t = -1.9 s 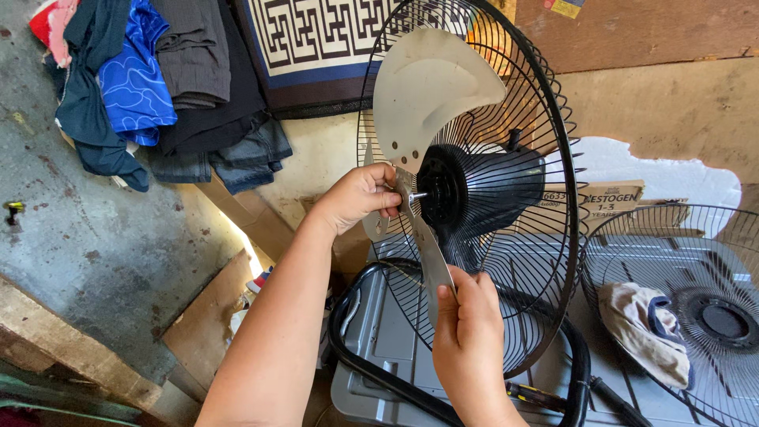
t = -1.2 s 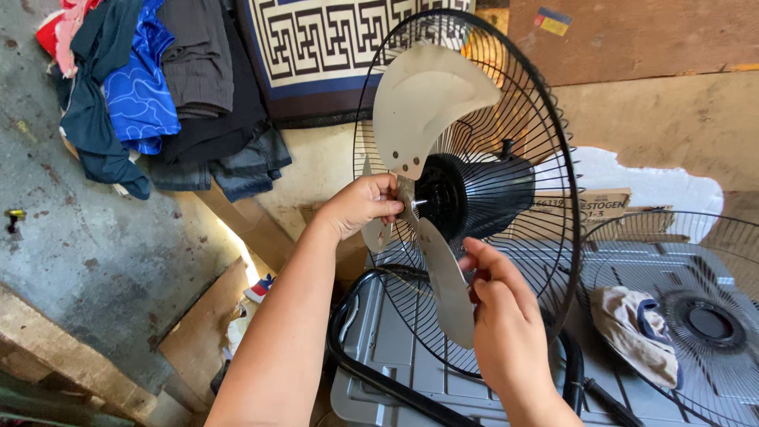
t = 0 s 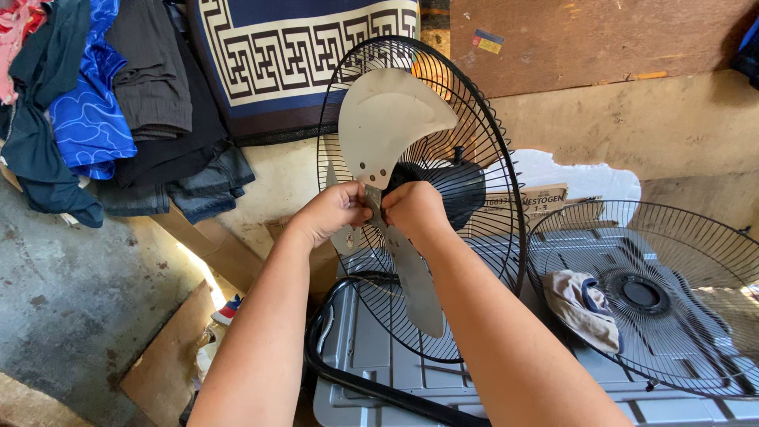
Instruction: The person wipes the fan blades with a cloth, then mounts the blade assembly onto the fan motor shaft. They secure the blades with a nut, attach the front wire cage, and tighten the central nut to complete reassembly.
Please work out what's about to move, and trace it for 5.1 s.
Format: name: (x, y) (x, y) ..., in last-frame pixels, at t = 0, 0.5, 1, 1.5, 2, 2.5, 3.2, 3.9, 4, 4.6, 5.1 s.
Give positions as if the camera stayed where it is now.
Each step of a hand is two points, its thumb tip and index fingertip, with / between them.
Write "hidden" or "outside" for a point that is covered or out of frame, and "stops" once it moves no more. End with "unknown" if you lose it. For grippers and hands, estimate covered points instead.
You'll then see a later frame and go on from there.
right hand: (389, 218)/(385, 206) (389, 212)/(387, 203) (388, 216)/(389, 205) (389, 217)/(388, 209) (389, 212)/(395, 218) (388, 217)/(387, 212) (387, 210)/(394, 214) (387, 213)/(395, 214) (386, 211)/(395, 208) (389, 201)/(398, 217) (406, 204)/(405, 209)

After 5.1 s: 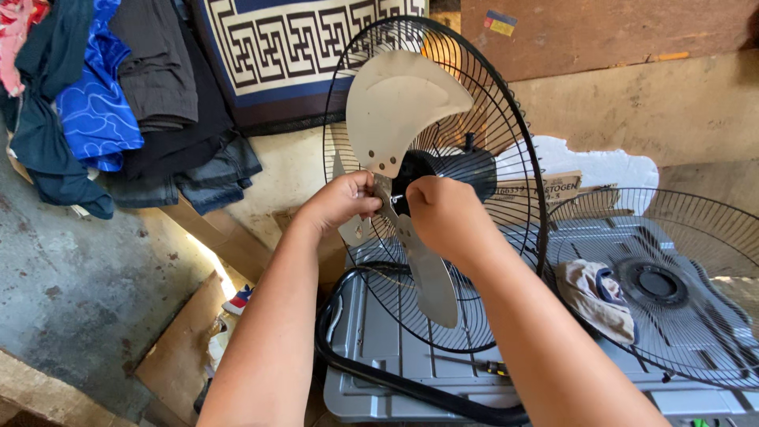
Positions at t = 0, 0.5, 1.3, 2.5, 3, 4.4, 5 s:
black-handled screwdriver: hidden hidden hidden (560, 351) (579, 352) (438, 202) (420, 192)
left hand: (381, 204)/(381, 197) (375, 200)/(379, 192) (378, 212)/(371, 189) (525, 334)/(528, 326) (518, 324)/(522, 319) (385, 213)/(380, 191) (376, 199)/(384, 190)
right hand: (412, 192)/(411, 198) (467, 293)/(455, 293) (555, 332)/(542, 329) (577, 358)/(565, 333) (583, 354)/(584, 343) (456, 201)/(450, 185) (439, 193)/(433, 180)

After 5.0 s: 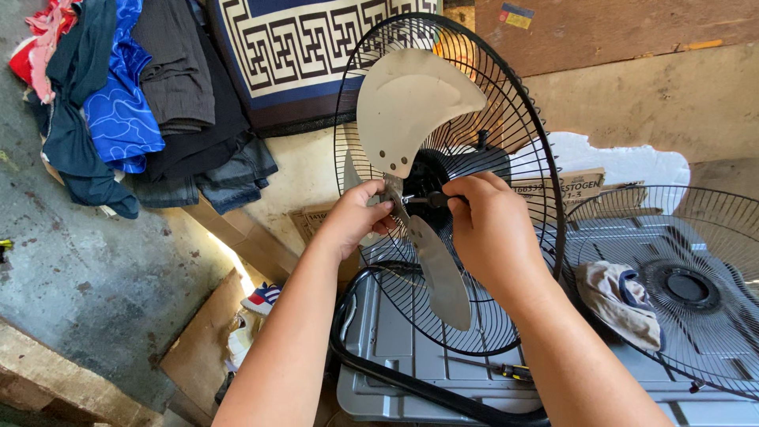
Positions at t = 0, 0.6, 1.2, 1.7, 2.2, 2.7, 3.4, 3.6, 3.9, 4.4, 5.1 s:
right hand: (456, 200)/(450, 187) (455, 200)/(451, 187) (463, 197)/(467, 181) (453, 194)/(463, 192) (461, 225)/(447, 205) (456, 202)/(458, 183) (452, 197)/(450, 184) (444, 191)/(450, 179) (451, 189)/(450, 174) stops

